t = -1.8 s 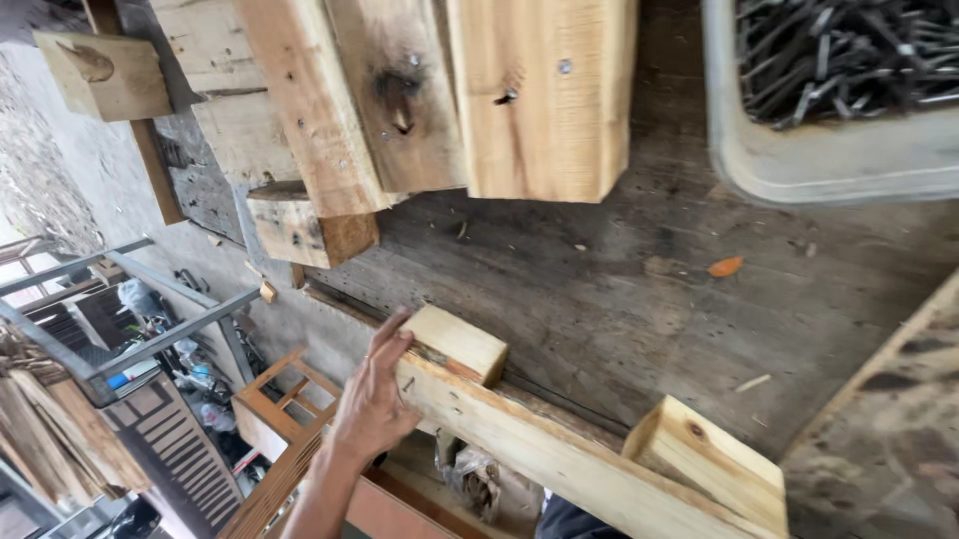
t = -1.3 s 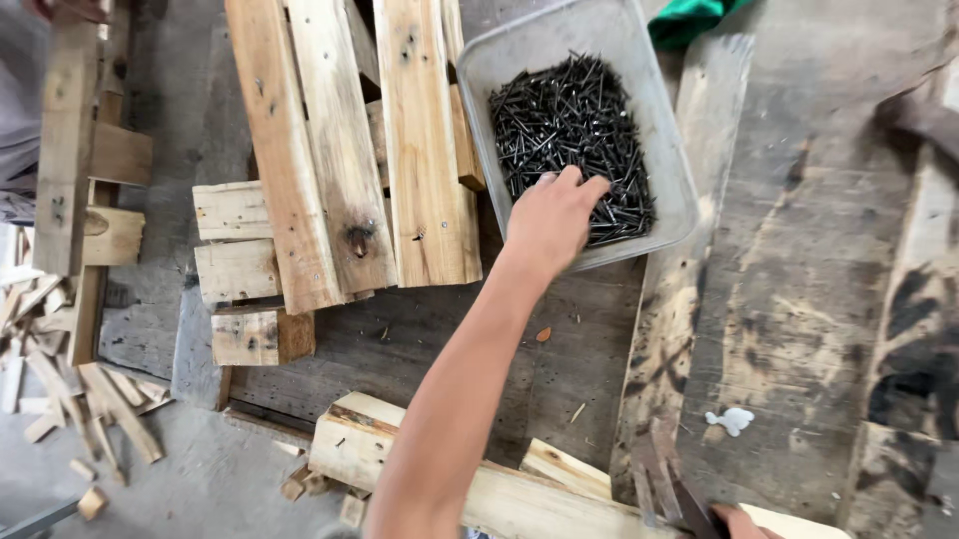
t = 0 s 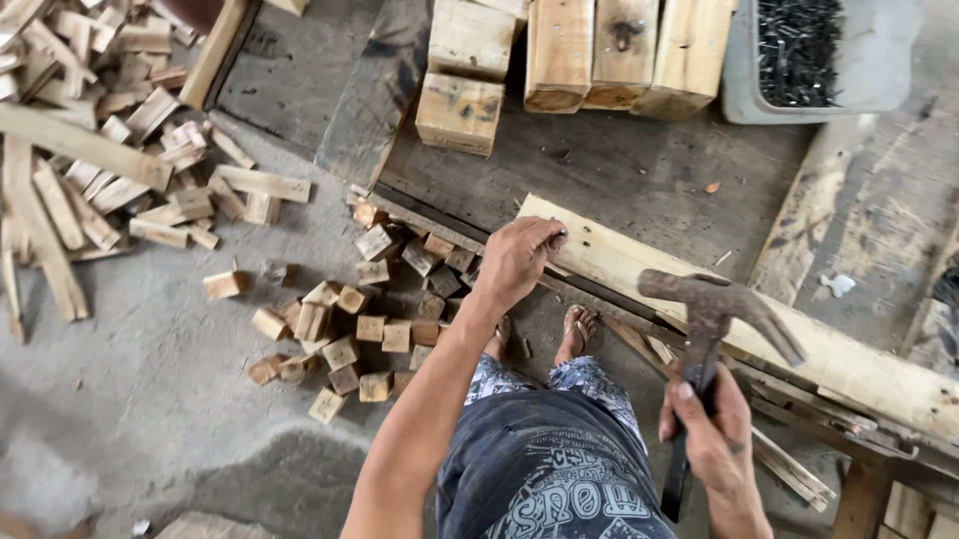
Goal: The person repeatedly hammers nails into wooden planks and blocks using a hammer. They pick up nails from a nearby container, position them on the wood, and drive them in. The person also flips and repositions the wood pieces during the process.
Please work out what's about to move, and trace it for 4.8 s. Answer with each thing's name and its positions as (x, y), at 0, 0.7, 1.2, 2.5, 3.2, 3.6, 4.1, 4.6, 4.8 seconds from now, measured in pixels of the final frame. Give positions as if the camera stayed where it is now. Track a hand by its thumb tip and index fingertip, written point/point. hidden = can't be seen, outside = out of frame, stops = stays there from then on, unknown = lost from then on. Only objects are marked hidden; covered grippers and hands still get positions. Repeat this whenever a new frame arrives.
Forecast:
claw hammer with dark handle: (700, 359) (687, 311) (639, 298) (607, 378) (709, 223) (684, 222) (697, 338) (883, 337) (857, 345)
long pale wooden plank with blocks: (745, 317) (745, 317) (745, 317) (750, 319) (743, 317) (735, 311) (738, 320) (710, 317) (704, 324)
left hand: (558, 240)/(563, 229) (564, 246)/(570, 239) (565, 253)/(575, 238) (531, 261)/(568, 195) (515, 240)/(555, 207) (518, 256)/(554, 212) (533, 275)/(555, 216) (513, 280)/(546, 220) (510, 283)/(542, 219)
right hand: (681, 384)/(676, 371) (642, 332)/(665, 326) (629, 320)/(654, 316) (613, 399)/(616, 369) (684, 237)/(687, 222) (675, 249)/(685, 215) (687, 345)/(705, 309) (855, 332)/(884, 318) (835, 351)/(860, 339)

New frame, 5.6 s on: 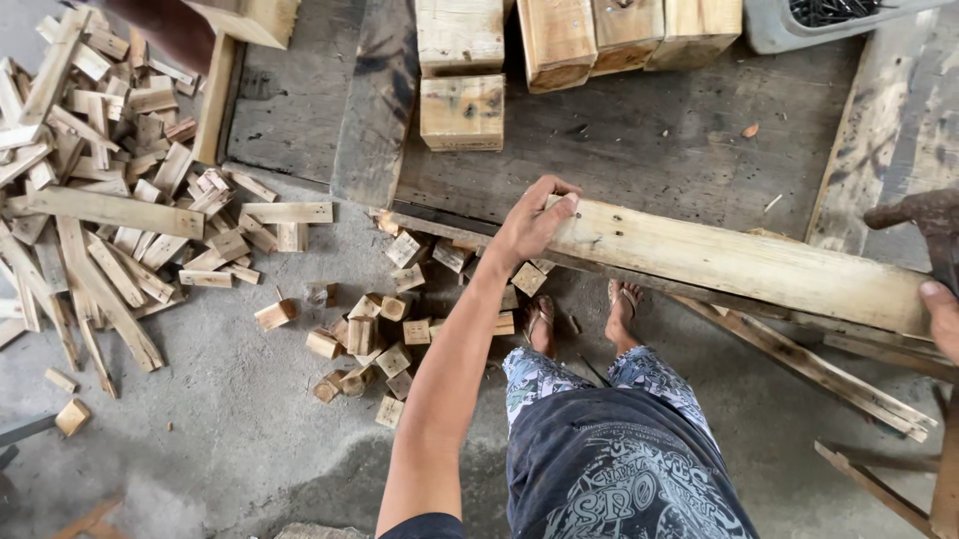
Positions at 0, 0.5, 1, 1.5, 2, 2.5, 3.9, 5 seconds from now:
claw hammer with dark handle: (943, 258) (953, 280) (802, 293) (677, 361) (669, 336) (652, 301) (685, 285) (821, 290)
long pale wooden plank with blocks: (742, 266) (743, 271) (757, 273) (763, 275) (767, 274) (716, 254) (787, 264) (781, 259)
small dark nails: hidden hidden (586, 207) (588, 205) (589, 202) hidden (601, 183) hidden
left hand: (575, 200)/(577, 193) (583, 201)/(582, 201) (585, 204)/(592, 205) (589, 203)/(594, 207) (592, 202)/(596, 204) (600, 193)/(605, 185) (611, 181)/(613, 178) (608, 169)/(615, 177)
right hand: (904, 267)/(932, 260) (923, 279)/(954, 266) (791, 322)/(802, 284) (696, 372)/(661, 342) (679, 351)/(639, 324) (685, 333)/(648, 302) (692, 316)/(719, 282) (779, 336)/(800, 322)

